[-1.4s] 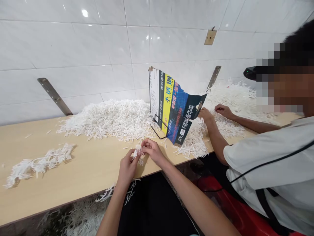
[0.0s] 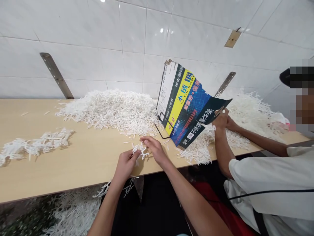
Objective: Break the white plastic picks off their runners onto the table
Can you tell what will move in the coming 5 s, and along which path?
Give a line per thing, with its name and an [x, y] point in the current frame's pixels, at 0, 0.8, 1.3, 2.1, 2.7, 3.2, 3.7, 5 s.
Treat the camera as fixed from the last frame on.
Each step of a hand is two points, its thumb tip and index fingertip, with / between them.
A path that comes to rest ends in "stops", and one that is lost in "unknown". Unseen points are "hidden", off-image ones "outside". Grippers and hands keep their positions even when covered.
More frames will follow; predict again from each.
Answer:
white plastic runner with few picks: [136, 157] [136, 160] [137, 157] [140, 161] [143, 156] [139, 158] [140, 164] [145, 159]
left hand: [141, 150]/[134, 160] [141, 152]/[133, 162] [142, 150]/[137, 159] [145, 152]/[139, 162] [147, 151]/[146, 156] [145, 153]/[142, 161] [145, 156]/[138, 165] [100, 107]/[108, 113]
right hand: [144, 141]/[141, 140] [157, 133]/[156, 141] [141, 146]/[142, 151] [142, 147]/[141, 148] [149, 138]/[149, 145] [143, 144]/[139, 145] [154, 131]/[152, 137] [152, 135]/[152, 141]

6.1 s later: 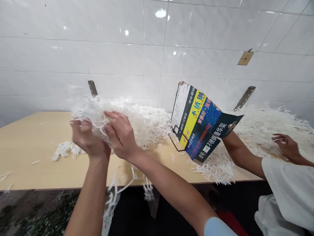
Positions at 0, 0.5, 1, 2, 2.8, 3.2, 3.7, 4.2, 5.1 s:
white plastic runner with few picks: [132, 182] [65, 187] [172, 175] outside [148, 171] [148, 169] [154, 166] [150, 166] [146, 149]
tangled bundle of white plastic runners: [96, 117] [69, 137] [90, 134] stops
left hand: [82, 121]/[79, 126] [42, 134]/[27, 132] [112, 166]/[99, 159] [173, 153]/[177, 146] [159, 156]/[161, 157] [154, 156]/[156, 161] [162, 151]/[159, 159] [159, 150]/[159, 156] [160, 138]/[158, 135]
right hand: [106, 126]/[100, 128] [99, 124]/[97, 132] [152, 160]/[157, 167] [206, 202]/[209, 223] [155, 143]/[155, 148] [158, 140]/[159, 146] [157, 140]/[159, 146] [159, 137]/[157, 138] [157, 139]/[157, 136]

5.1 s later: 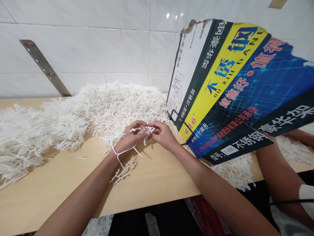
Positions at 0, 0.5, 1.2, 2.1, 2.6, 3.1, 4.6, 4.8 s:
white plastic runner with few picks: [129, 149] [134, 143] [142, 150] [156, 175] [140, 180] hidden hidden hidden
tangled bundle of white plastic runners: [34, 136] [34, 136] [34, 136] [34, 136] [34, 136] [34, 136] outside outside
left hand: [150, 132]/[147, 126] [151, 139]/[153, 129] [152, 149]/[163, 136] [165, 230]/[159, 189] outside/[133, 208] outside [44, 157]/[44, 136] [50, 152]/[48, 136]
right hand: [146, 132]/[146, 127] [158, 120]/[161, 119] [166, 118]/[169, 120] [158, 129]/[158, 124] [154, 133]/[152, 131] outside [50, 152]/[61, 157] [70, 157]/[82, 163]

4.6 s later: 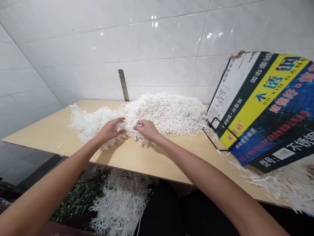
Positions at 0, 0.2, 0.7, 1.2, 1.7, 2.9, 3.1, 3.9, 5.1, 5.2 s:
tangled bundle of white plastic runners: [101, 125] [100, 126] [100, 125] [103, 126] [102, 125] [115, 122] stops
white plastic runner full of picks: hidden [136, 133] [143, 138] [151, 144] [158, 147] [183, 161] [181, 161] [189, 157] [163, 151] [164, 152]
left hand: [127, 131]/[127, 120] [124, 131]/[124, 122] [122, 127]/[125, 123] [143, 141]/[152, 135] [122, 126]/[130, 117] unknown
right hand: [135, 127]/[139, 131] [145, 132]/[151, 137] [165, 147]/[170, 153] [160, 151]/[165, 156] [174, 150]/[180, 159] [221, 161]/[218, 165] [215, 163]/[213, 162] [211, 175]/[213, 176] [185, 170]/[179, 165] [186, 169]/[180, 165]

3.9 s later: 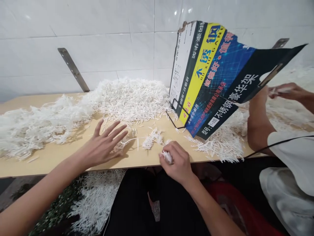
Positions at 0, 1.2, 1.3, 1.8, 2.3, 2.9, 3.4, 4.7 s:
white plastic runner full of picks: [145, 141] [118, 142] [119, 142] [120, 144] [120, 149] stops
left hand: [120, 147]/[129, 132] [133, 154]/[136, 152] [133, 154]/[137, 149] [143, 152]/[143, 146] [143, 156]/[143, 162] [140, 151]/[142, 155] [140, 150]/[141, 157] [143, 151]/[144, 159]
right hand: [163, 153]/[164, 154] [141, 154]/[136, 151] [141, 153]/[137, 151] [136, 158]/[138, 149] [151, 140]/[151, 146] [141, 152]/[139, 147] [164, 127]/[163, 124] [159, 135]/[159, 136]

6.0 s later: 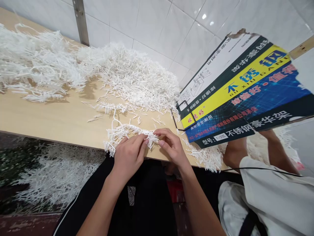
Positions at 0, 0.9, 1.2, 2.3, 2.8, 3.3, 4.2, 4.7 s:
white plastic runner full of picks: [123, 130] [123, 129] [123, 131] [128, 132] [130, 132] [133, 133] [133, 133] [130, 133]
left hand: [146, 141]/[147, 141] [149, 142]/[148, 143] [148, 143]/[149, 143] [148, 141]/[151, 143] [153, 141]/[152, 144] [150, 140]/[151, 145] [152, 141]/[153, 144] [149, 139]/[150, 139]
right hand: [157, 140]/[154, 135] [156, 145]/[152, 137] [155, 141]/[153, 140] [177, 127]/[173, 131] [157, 137]/[155, 140] [169, 128]/[167, 125] [163, 133]/[162, 137] [157, 138]/[155, 137]

